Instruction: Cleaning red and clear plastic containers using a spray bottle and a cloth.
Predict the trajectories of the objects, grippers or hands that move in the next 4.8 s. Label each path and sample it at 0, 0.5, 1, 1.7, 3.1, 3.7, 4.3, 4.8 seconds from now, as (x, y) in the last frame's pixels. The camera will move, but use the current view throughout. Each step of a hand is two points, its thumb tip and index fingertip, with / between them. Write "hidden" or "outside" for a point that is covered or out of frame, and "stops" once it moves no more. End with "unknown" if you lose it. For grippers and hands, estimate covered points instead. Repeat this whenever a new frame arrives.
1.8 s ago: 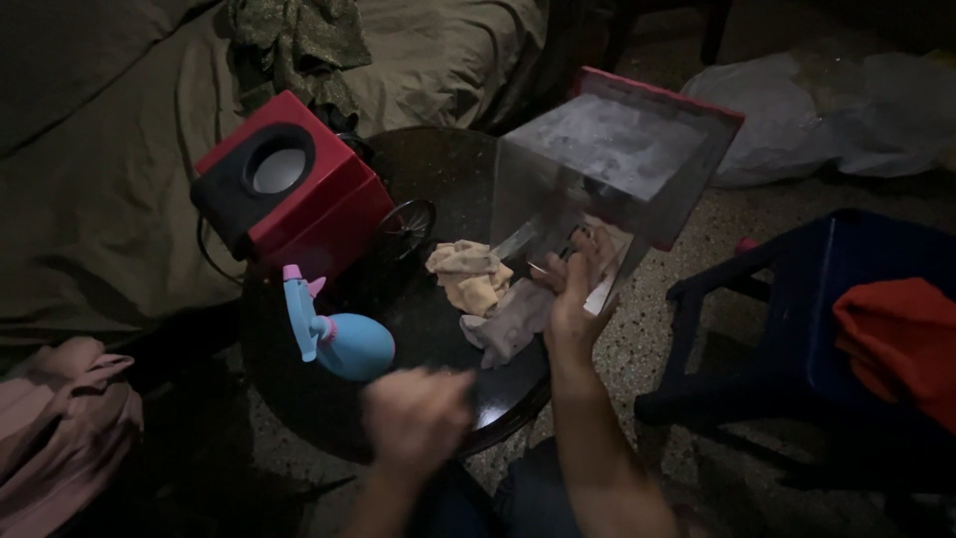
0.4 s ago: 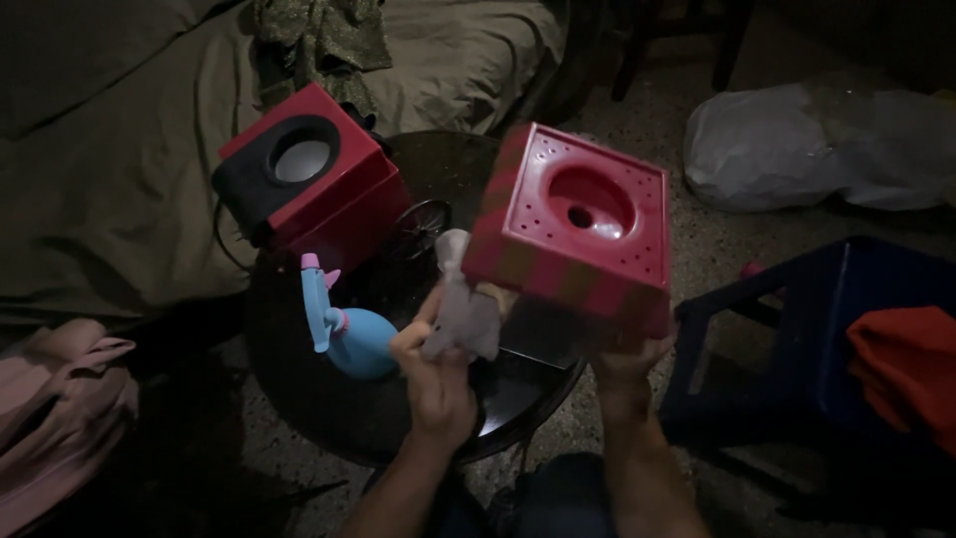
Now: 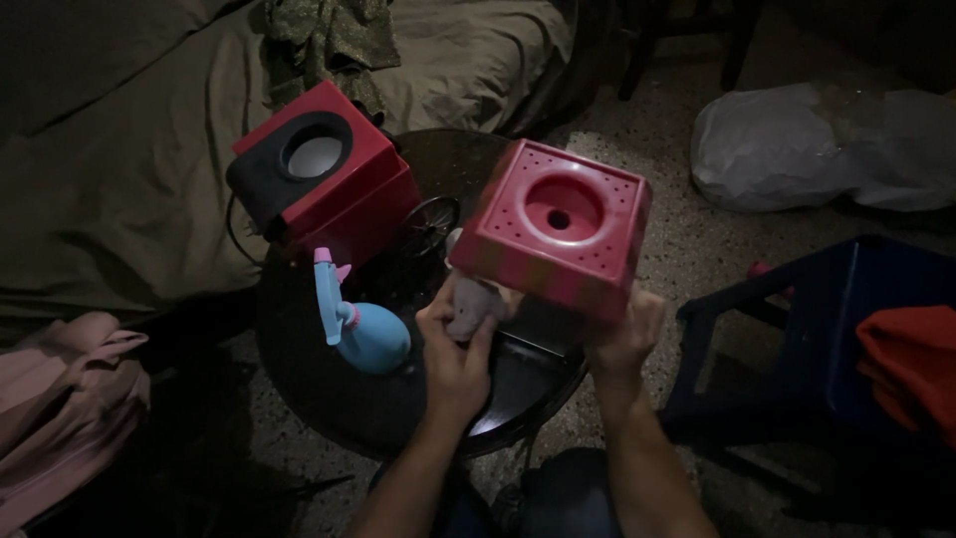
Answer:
clear plastic container with red striped lid: (550, 247) (517, 257) (518, 255) (498, 248) (503, 251) (503, 247) stops
grey cleaning cloth: (472, 299) (474, 337) (462, 322) (494, 294) (463, 284) (485, 290) (453, 259) (515, 299)
left hand: (490, 321)/(457, 308) (493, 361)/(452, 331) (469, 357)/(449, 320) (491, 337)/(508, 305) (478, 332)/(501, 303) (489, 343)/(512, 312) (479, 326)/(494, 291) (491, 331)/(512, 308)
right hand: (585, 302)/(607, 286) (578, 317)/(586, 284) (538, 360)/(629, 235) (487, 314)/(532, 260) (489, 305)/(528, 251) (484, 312)/(524, 257) (481, 310)/(520, 256) (486, 297)/(521, 252)

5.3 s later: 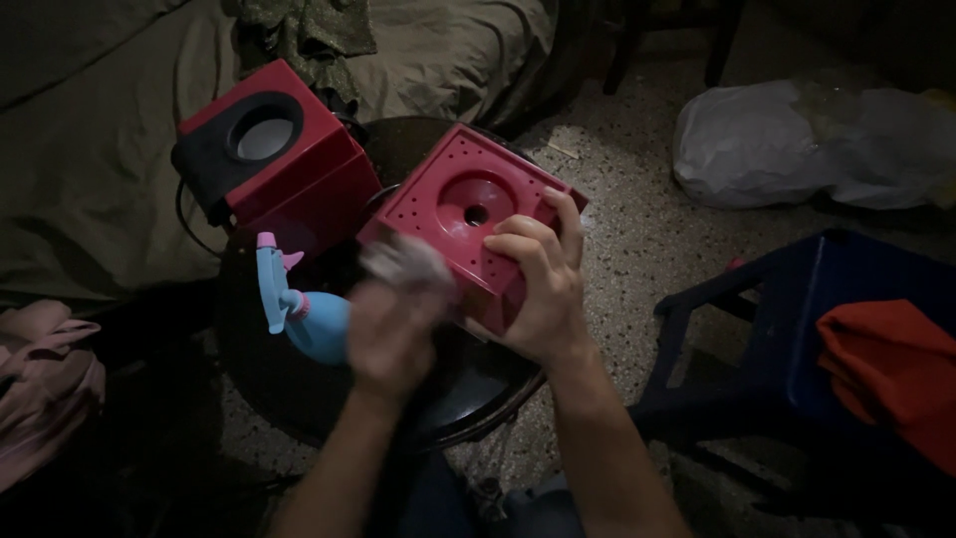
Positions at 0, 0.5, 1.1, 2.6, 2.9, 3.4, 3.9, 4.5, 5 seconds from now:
grey cleaning cloth: (406, 265) (393, 220) (479, 275) (410, 247) (414, 261) (425, 316) (436, 261) (429, 248) (406, 253)
left hand: (439, 309)/(455, 292) (430, 281)/(445, 254) (451, 318)/(468, 296) (428, 308)/(436, 277) (429, 315)/(429, 294) (429, 382)/(426, 355) (448, 326)/(455, 296) (457, 304)/(459, 281) (445, 313)/(443, 286)
right hand: (446, 303)/(493, 239) (450, 304)/(491, 239) (449, 290)/(486, 237) (448, 314)/(475, 239) (487, 311)/(502, 244) (479, 309)/(496, 230) (471, 296)/(495, 235) (468, 275)/(492, 226) (462, 289)/(495, 227)

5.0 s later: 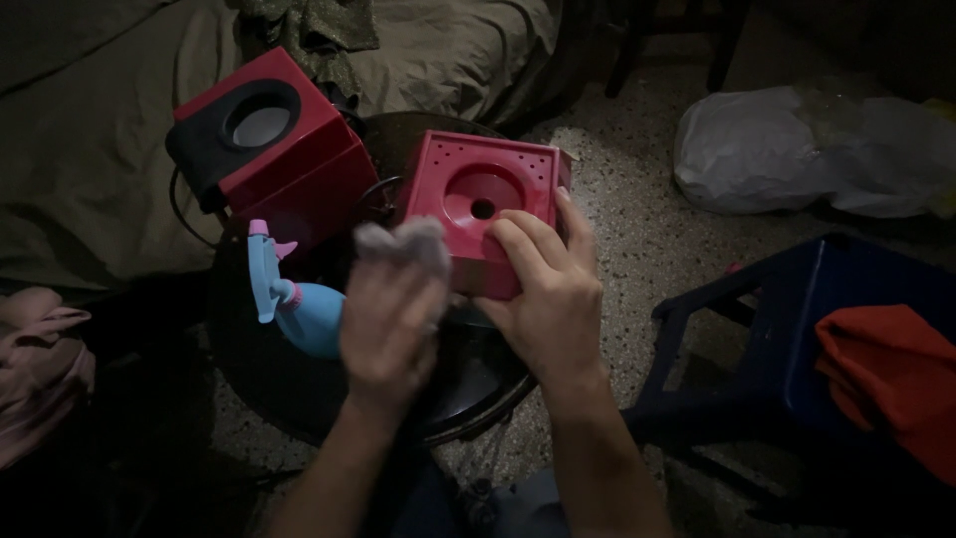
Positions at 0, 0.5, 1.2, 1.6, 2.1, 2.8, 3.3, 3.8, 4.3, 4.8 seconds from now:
clear plastic container with red striped lid: (478, 224) (473, 227) (466, 237) (467, 236) (465, 237) (468, 236) (463, 233) (479, 232) (465, 239) (467, 257)
grey cleaning cloth: (406, 247) (386, 284) (403, 289) (380, 194) (368, 206) (386, 183) (403, 247) (432, 208) (448, 168) (501, 226)
left hand: (444, 308)/(443, 280) (393, 329)/(370, 297) (407, 351)/(397, 308) (386, 234)/(377, 195) (376, 256)/(373, 223) (383, 234)/(384, 195) (390, 299)/(395, 269) (436, 278)/(442, 246) (428, 206)/(451, 166) (491, 231)/(508, 203)
right hand: (462, 284)/(497, 222) (484, 281)/(502, 224) (477, 335)/(475, 238) (405, 352)/(463, 240) (407, 354)/(462, 243) (412, 347)/(467, 241) (410, 340)/(464, 243) (410, 345)/(468, 244) (407, 347)/(488, 237) (416, 338)/(518, 222)

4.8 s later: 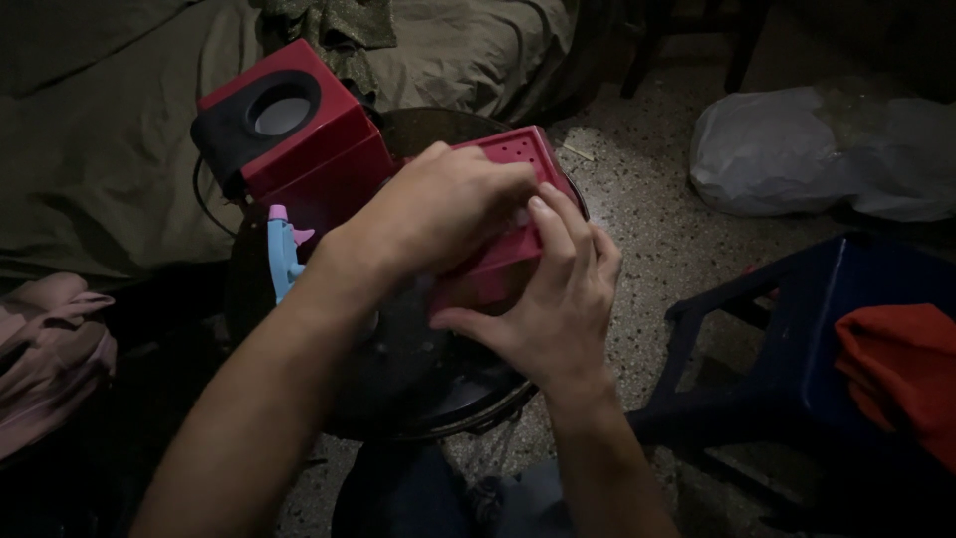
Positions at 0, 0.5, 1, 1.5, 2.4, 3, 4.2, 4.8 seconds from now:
clear plastic container with red striped lid: (488, 242) (495, 247) (503, 239) (493, 211) (504, 236) (500, 227) (490, 233) (490, 241)
grey cleaning cloth: (521, 214) (514, 220) (506, 228) (497, 237) (544, 151) (577, 207) hidden hidden
left hand: (511, 219)/(529, 192) (504, 224)/(506, 191) (515, 187)/(512, 167) (488, 247)/(500, 235) (546, 148)/(530, 142) (553, 240)/(571, 222) (420, 172)/(415, 176) (525, 147)/(528, 134)
right hand: (434, 322)/(540, 207) (446, 318)/(535, 230) (467, 303)/(534, 236) (455, 315)/(562, 217) (491, 286)/(575, 191) (503, 281)/(565, 205) (486, 294)/(547, 218) (489, 293)/(547, 219)

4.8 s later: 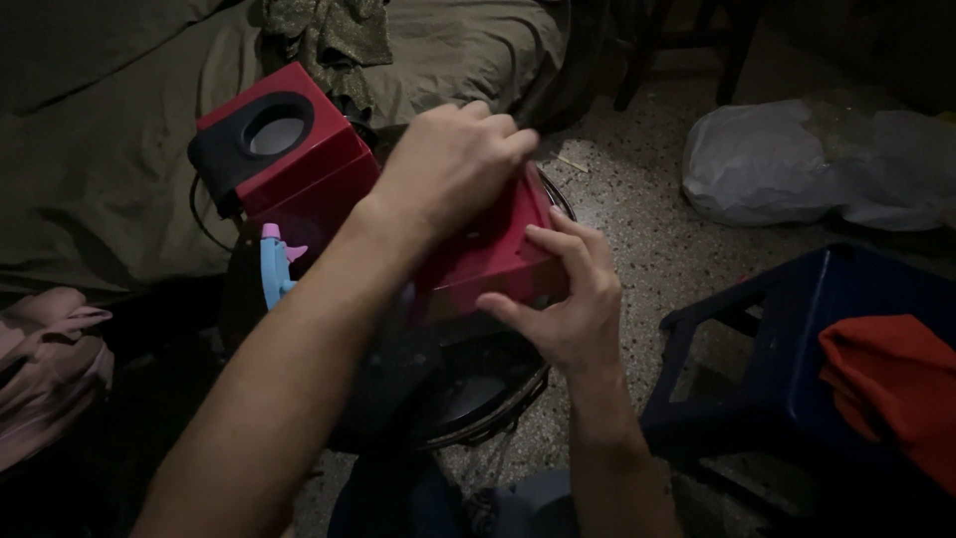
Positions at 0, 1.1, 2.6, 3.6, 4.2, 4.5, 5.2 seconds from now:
clear plastic container with red striped lid: (475, 247) (481, 231) (475, 239) (480, 231) (520, 220) (514, 220) (501, 231)
grey cleaning cloth: hidden (561, 254) (421, 212) (436, 209) (456, 243) (497, 229) (405, 164)
left hand: (511, 155)/(515, 142) (551, 254)/(566, 233) (419, 252)/(419, 206) (430, 220)/(428, 185) (442, 283)/(422, 270) (505, 280)/(505, 264) (423, 238)/(432, 190)
right hand: (479, 298)/(534, 224) (491, 294)/(575, 202) (479, 308)/(576, 233) (422, 289)/(539, 255) (487, 291)/(626, 245) (477, 274)/(613, 244) (477, 293)/(599, 230)

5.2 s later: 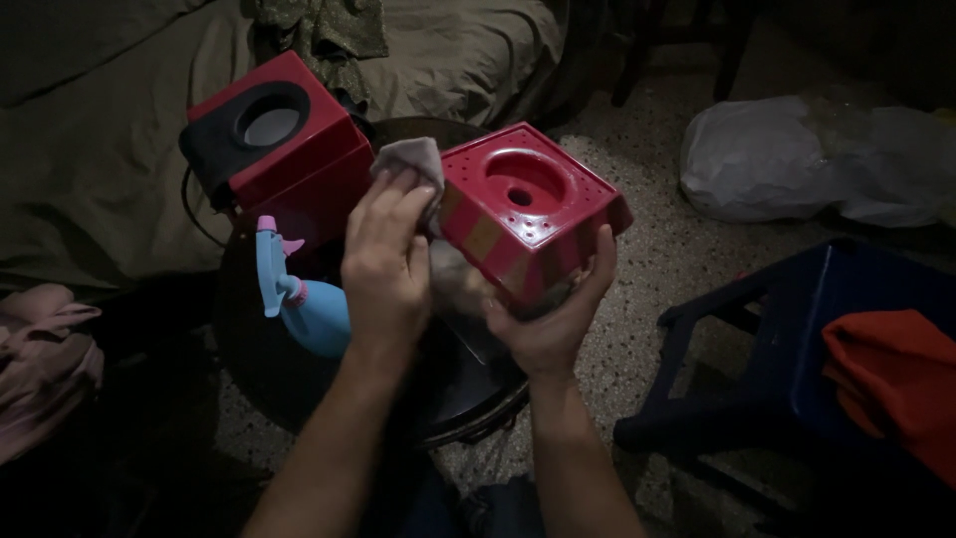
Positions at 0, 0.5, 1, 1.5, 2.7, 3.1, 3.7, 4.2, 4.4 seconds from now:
clear plastic container with red striped lid: (511, 236) (512, 238) (518, 228) (579, 225) (556, 245) (562, 251) (536, 253) (575, 245) (530, 258)
grey cleaning cloth: (411, 167) (425, 175) (478, 207) (423, 320) (569, 290) (574, 296) (574, 284) (545, 345) (540, 281)
left hand: (428, 242)/(439, 193) (447, 246)/(455, 215) (487, 270)/(493, 248) (403, 359)/(398, 331) (547, 353)/(569, 326) (525, 334)/(542, 288) (584, 302)/(557, 269) (522, 359)/(553, 330) (526, 326)/(540, 313)
right hand: (483, 298)/(607, 234) (477, 297)/(604, 234) (489, 282)/(607, 229) (619, 283)/(624, 228) (635, 294)/(603, 233) (636, 322)/(604, 256) (623, 323)/(580, 258) (647, 316)/(621, 244) (645, 320)/(614, 248)

